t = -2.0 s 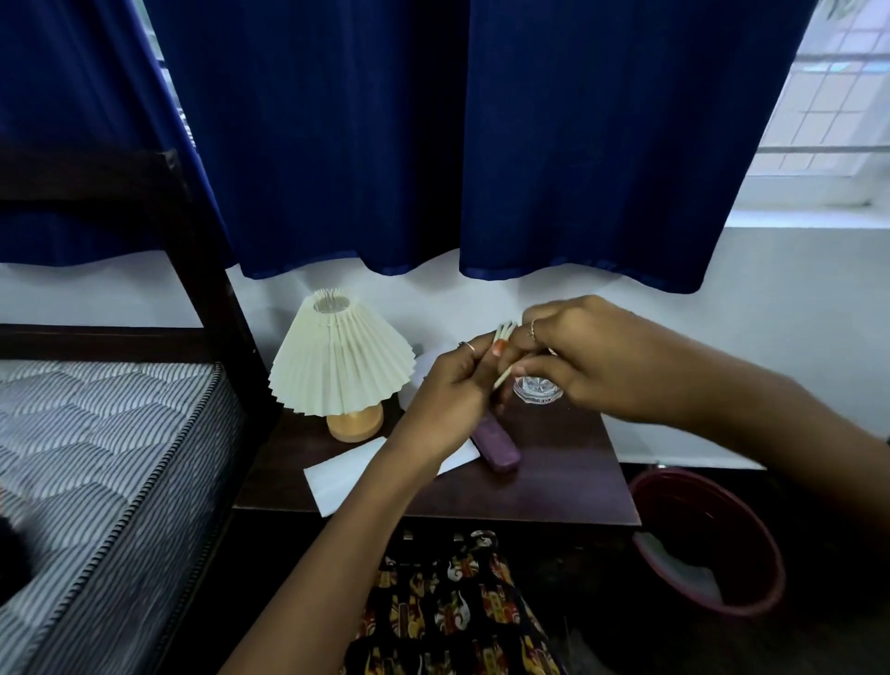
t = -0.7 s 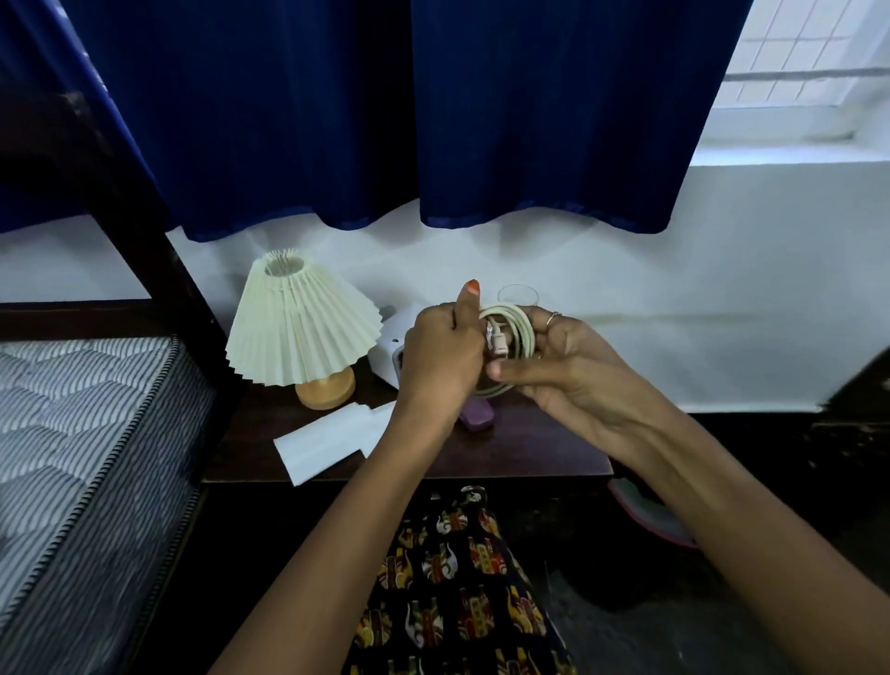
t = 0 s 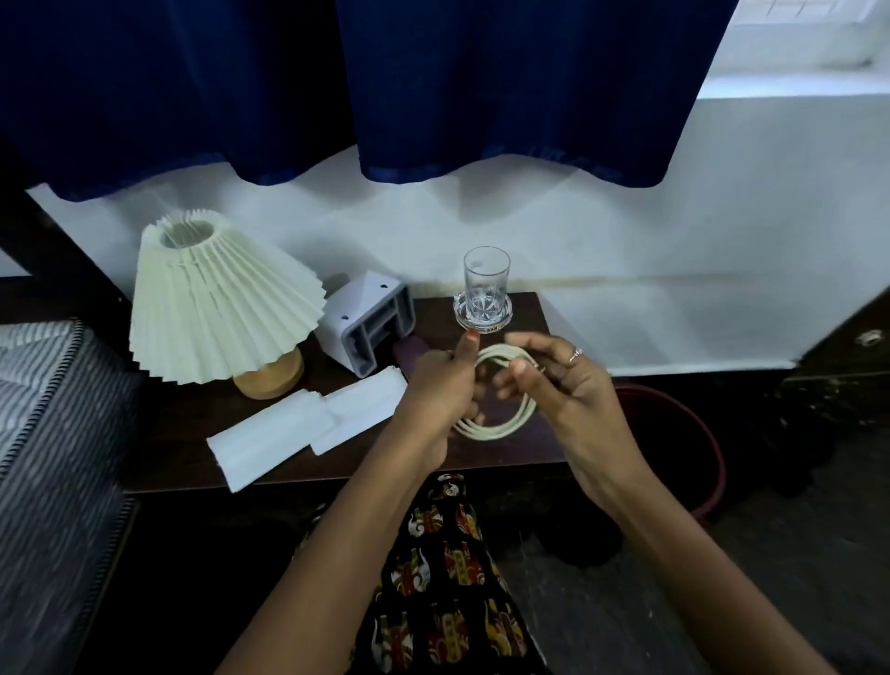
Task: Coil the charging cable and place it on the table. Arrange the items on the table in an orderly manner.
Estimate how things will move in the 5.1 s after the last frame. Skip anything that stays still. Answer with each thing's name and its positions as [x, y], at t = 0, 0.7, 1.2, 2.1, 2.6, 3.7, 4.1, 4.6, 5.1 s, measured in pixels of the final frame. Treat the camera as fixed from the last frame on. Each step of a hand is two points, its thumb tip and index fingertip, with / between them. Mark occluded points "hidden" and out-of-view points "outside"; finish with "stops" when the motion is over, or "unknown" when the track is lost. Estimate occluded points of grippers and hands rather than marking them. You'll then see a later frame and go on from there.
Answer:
white charging cable: [495, 392] [524, 390] [521, 380] stops
grey plastic organizer: [366, 322] [366, 322] [366, 322] [366, 322] [366, 322] [386, 299] stops
left hand: [474, 329]/[488, 374] [512, 367]/[512, 375] [511, 360]/[498, 356] [497, 351]/[498, 331] [366, 376]/[354, 353] [388, 317]/[340, 287] [384, 303]/[357, 278] [320, 408]/[310, 391] [224, 460]/[209, 475]
right hand: [512, 363]/[504, 339] [535, 344]/[534, 364] [526, 342]/[531, 352] [543, 356]/[529, 343] [450, 344]/[439, 326] [425, 290]/[412, 285] [431, 292]/[416, 287] [412, 378]/[398, 361] [323, 401]/[329, 397]

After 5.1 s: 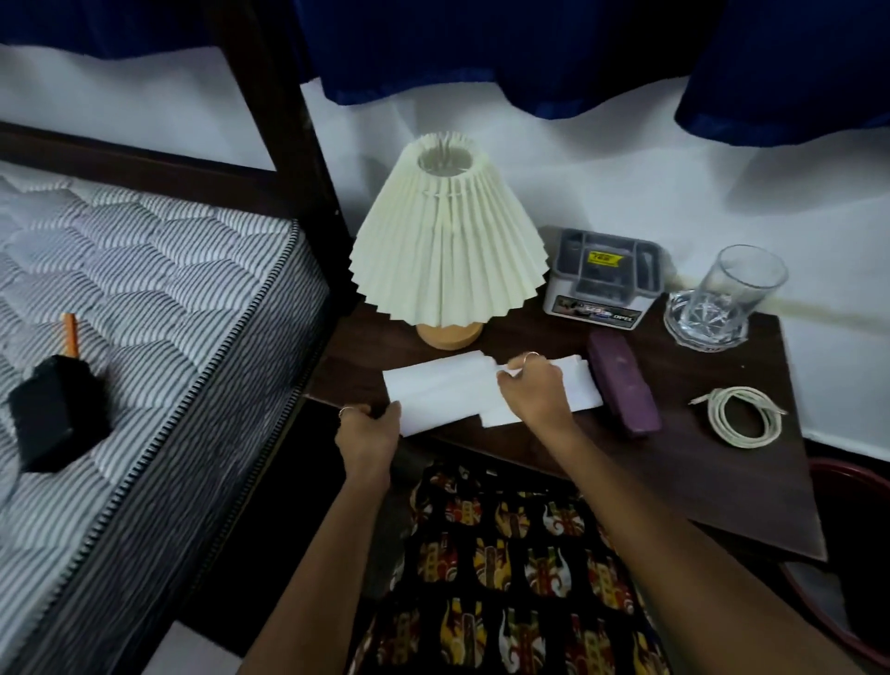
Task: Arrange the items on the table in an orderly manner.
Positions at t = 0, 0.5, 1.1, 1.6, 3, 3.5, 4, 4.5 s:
white paper napkin: [442, 391] [437, 390] [480, 437] [553, 458] [674, 229] [665, 248] stops
white paper napkin: [567, 385] [567, 385] [567, 385] [567, 385] [567, 385] [567, 385] [514, 396] [512, 407]
left hand: [398, 401]/[378, 407] [393, 407]/[382, 405] [426, 454]/[435, 432] [474, 448]/[505, 469] [514, 395]/[510, 369] [487, 403]/[476, 381] [469, 414]/[443, 388] [471, 411]/[444, 391]
right hand: [504, 373]/[507, 369] [478, 388]/[486, 376] [536, 433]/[529, 417] [666, 416]/[635, 409] [667, 231]/[680, 242] [658, 246]/[688, 246] [556, 398]/[573, 385] [554, 409]/[582, 385]

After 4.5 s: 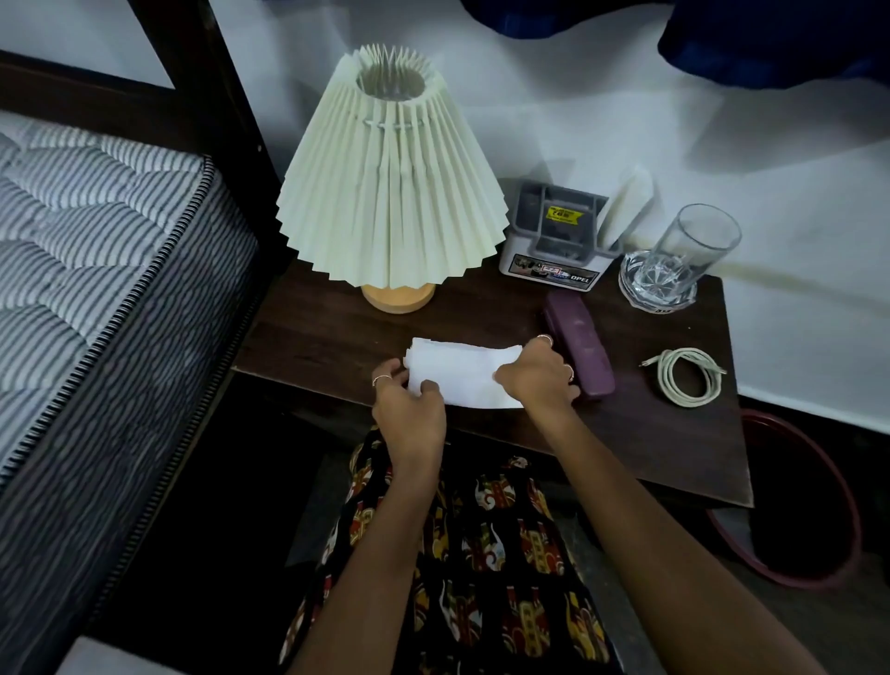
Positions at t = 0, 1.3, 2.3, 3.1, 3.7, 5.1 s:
white paper napkin: [466, 373] [571, 438] [676, 538] [723, 498] [610, 378] [549, 184]
left hand: [423, 380]/[394, 359] [565, 464]/[553, 387] [520, 538]/[542, 566] [534, 488]/[586, 545] [547, 397]/[534, 386] [468, 359]/[453, 332]
right hand: [510, 375]/[537, 350] [703, 541]/[577, 454] [789, 530]/outside [885, 464]/outside [620, 344]/[605, 346] [550, 176]/[554, 191]

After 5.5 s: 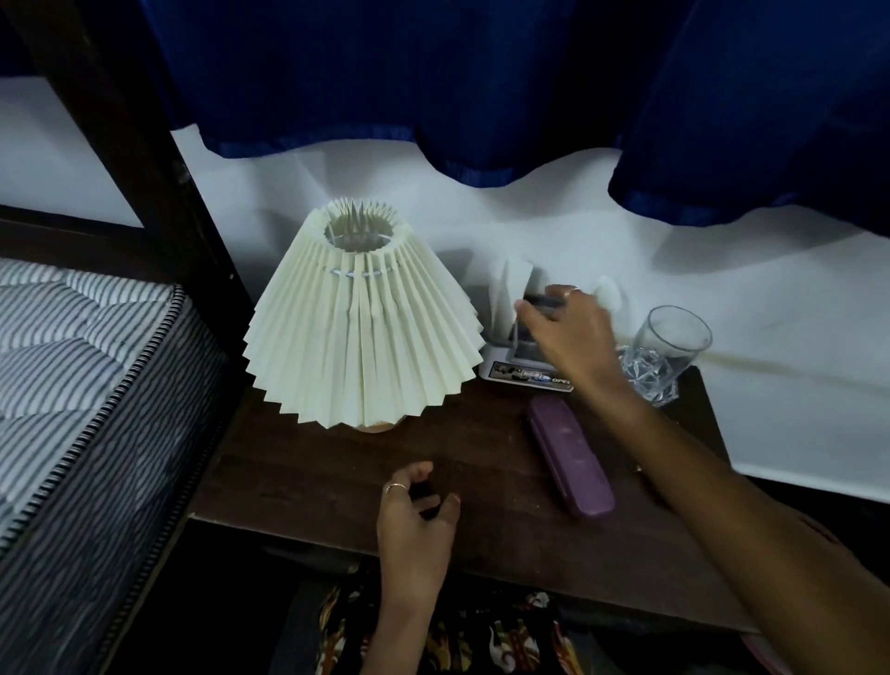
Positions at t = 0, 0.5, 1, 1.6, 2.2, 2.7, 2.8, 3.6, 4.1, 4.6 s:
purple glasses case: [570, 455] [570, 455] [549, 452] [545, 432] [542, 424] [539, 426] [539, 426] [539, 426] [539, 426] [518, 423]
table lamp with pleated shade: [364, 320] [364, 320] [364, 320] [364, 320] [364, 320] [368, 316] [370, 315] [360, 273] stops
left hand: [455, 493]/[437, 461] [508, 510]/[492, 476] [519, 495]/[479, 447] [536, 469]/[487, 408] [448, 464]/[426, 428] [369, 428]/[327, 458] [368, 420]/[327, 466] [359, 389]/[337, 391] [454, 459]/[422, 408] [505, 454]/[460, 403]
right hand: [519, 301]/[532, 296] [559, 510]/[588, 457] [567, 493]/[578, 466] [557, 449]/[595, 402] [565, 440]/[597, 403] [397, 436]/[401, 420] [398, 425]/[405, 431] [394, 384]/[393, 374] [537, 454]/[549, 404] [532, 453]/[573, 422]

